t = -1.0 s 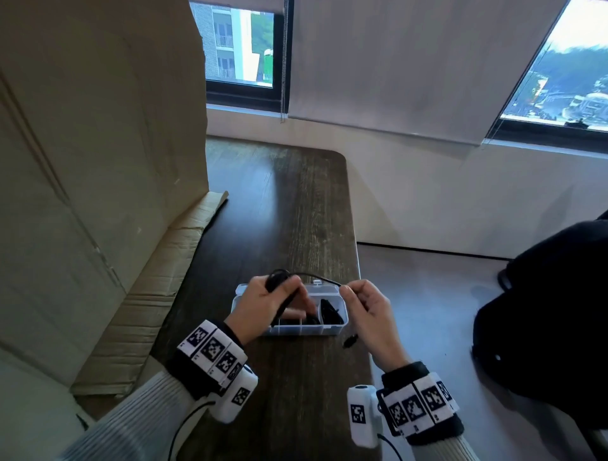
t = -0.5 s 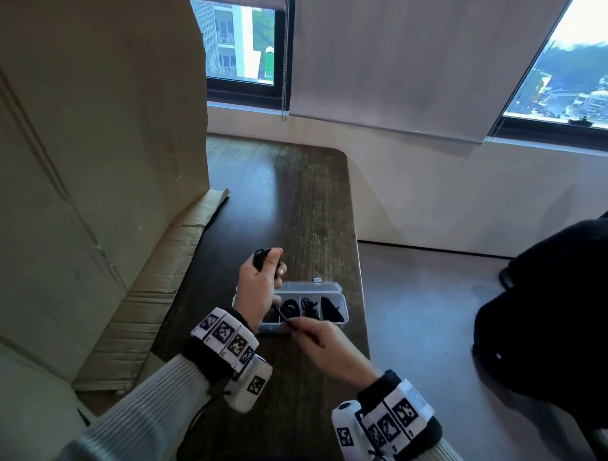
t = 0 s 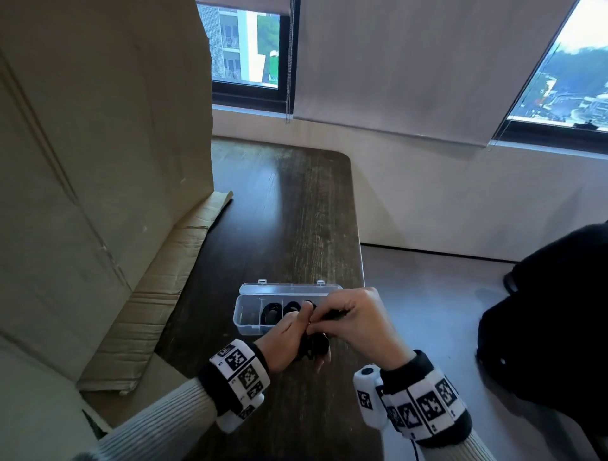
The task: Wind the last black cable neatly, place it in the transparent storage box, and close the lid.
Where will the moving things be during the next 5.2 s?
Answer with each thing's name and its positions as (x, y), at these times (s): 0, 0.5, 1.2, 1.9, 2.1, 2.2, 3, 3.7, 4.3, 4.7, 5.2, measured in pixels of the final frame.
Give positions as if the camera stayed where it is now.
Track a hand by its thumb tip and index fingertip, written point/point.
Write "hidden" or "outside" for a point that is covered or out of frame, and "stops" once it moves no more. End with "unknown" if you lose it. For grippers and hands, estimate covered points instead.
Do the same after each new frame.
coiled black cable: (314, 342) (301, 334) (302, 333) (270, 310) (250, 284) (250, 279) (256, 311) (249, 310) (245, 317) stops
left hand: (314, 301)/(329, 345) (300, 307)/(309, 336) (310, 329)/(315, 337) (274, 308)/(277, 317) (245, 282)/(243, 281) (248, 281)/(245, 277) (256, 329)/(251, 314) (254, 323)/(249, 319) (243, 317)/(241, 324) (244, 319)/(236, 324) (246, 313)/(235, 311)
right hand: (308, 322)/(311, 317) (291, 355)/(293, 314) (316, 329)/(314, 315) (314, 353)/(313, 343) (325, 379)/(326, 371) (325, 384)/(326, 378) (253, 310)/(254, 326) (245, 309)/(250, 320) (245, 317)/(255, 329) (248, 326)/(252, 332) (252, 320)/(249, 320)

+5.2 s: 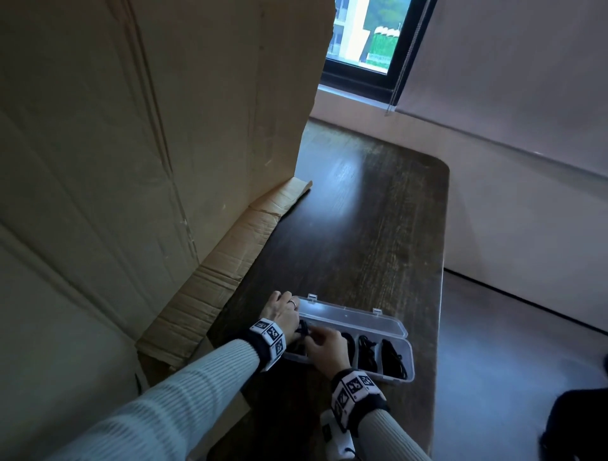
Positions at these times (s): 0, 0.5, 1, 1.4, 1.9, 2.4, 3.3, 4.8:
coiled black cable: (301, 332) (300, 331) (299, 336) (303, 335) (295, 336) (296, 338) (297, 340) (294, 345)
transparent storage box with hinged lid: (347, 335) (347, 335) (347, 335) (347, 335) (347, 335) (346, 326) (335, 336) (342, 352)
left hand: (302, 327)/(290, 319) (302, 341)/(290, 337) (296, 322)/(294, 325) (298, 329)/(295, 326) (290, 304)/(289, 298) (287, 301)/(291, 288) (295, 340)/(285, 305) (298, 352)/(302, 325)
right hand: (307, 338)/(303, 336) (303, 341)/(307, 350) (304, 343)/(303, 336) (305, 338)/(307, 330) (309, 339)/(305, 343) (356, 334)/(352, 329) (368, 317)/(386, 281) (370, 396)/(375, 354)

